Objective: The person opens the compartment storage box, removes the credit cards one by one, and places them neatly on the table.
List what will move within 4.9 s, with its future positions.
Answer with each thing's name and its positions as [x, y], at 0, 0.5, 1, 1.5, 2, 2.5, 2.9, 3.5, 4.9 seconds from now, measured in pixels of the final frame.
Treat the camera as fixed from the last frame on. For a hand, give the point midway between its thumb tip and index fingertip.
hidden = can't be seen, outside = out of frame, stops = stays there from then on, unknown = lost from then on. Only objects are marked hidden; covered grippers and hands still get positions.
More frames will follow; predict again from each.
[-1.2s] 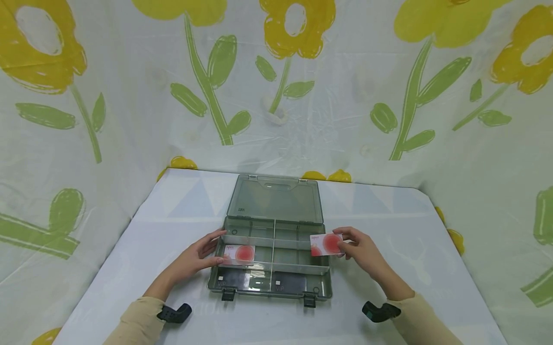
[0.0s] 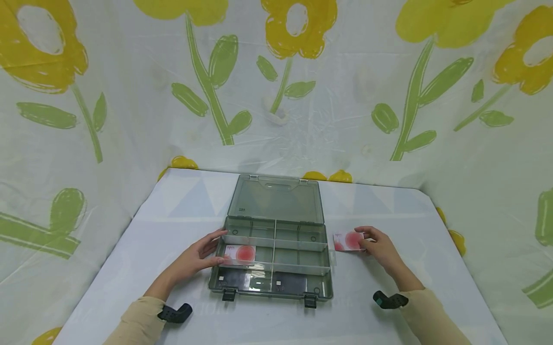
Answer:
right hand: [356, 236] [355, 239] [354, 239] [355, 239] [355, 240] [357, 240] [357, 241] [349, 240] [322, 255]

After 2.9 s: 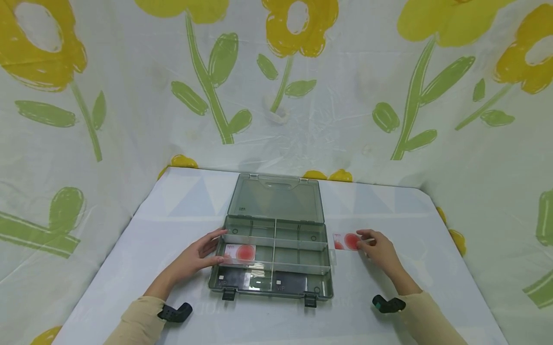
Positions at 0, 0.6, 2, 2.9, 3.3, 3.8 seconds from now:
right hand: [357, 240] [349, 239] [322, 255] [306, 280] [303, 283] [299, 282]

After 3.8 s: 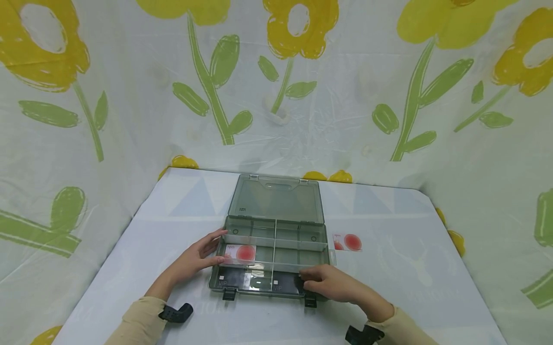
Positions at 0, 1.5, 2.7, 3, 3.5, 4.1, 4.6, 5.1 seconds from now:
right hand: [299, 282] [305, 278] [296, 268] [291, 269] [284, 274] [285, 273] [290, 270] [297, 268]

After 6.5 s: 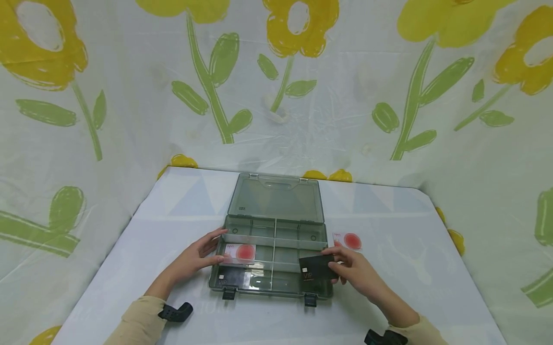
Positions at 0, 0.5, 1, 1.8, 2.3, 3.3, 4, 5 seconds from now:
black credit card: [317, 267] [333, 262] [347, 256] [354, 259] [351, 260] stops
right hand: [324, 260] [341, 255] [355, 250] [359, 255] [357, 259] [358, 258] [360, 258] [351, 251]

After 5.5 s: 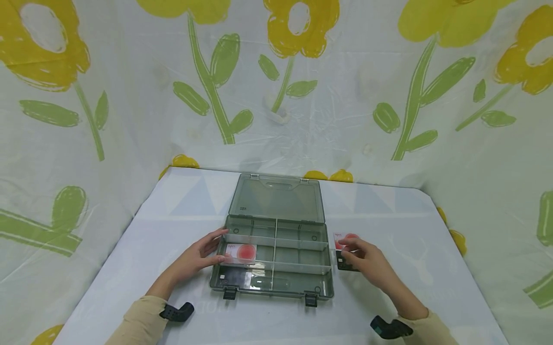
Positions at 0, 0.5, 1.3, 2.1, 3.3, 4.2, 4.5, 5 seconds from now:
right hand: [340, 249] [321, 250] [288, 248] [259, 244] [244, 254] [245, 250] stops

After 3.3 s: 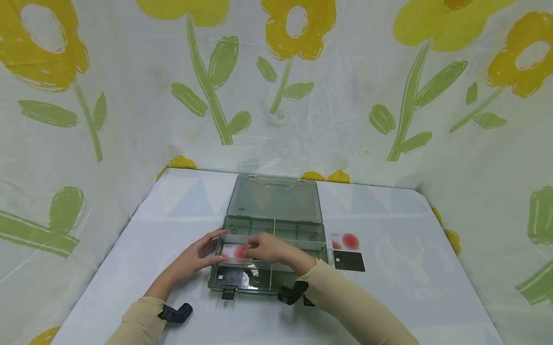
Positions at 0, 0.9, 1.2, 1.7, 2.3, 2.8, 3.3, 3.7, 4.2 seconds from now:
right hand: [242, 254] [243, 250] [244, 249] [246, 246] [243, 242] [237, 243] [232, 245] [235, 245] [239, 241]

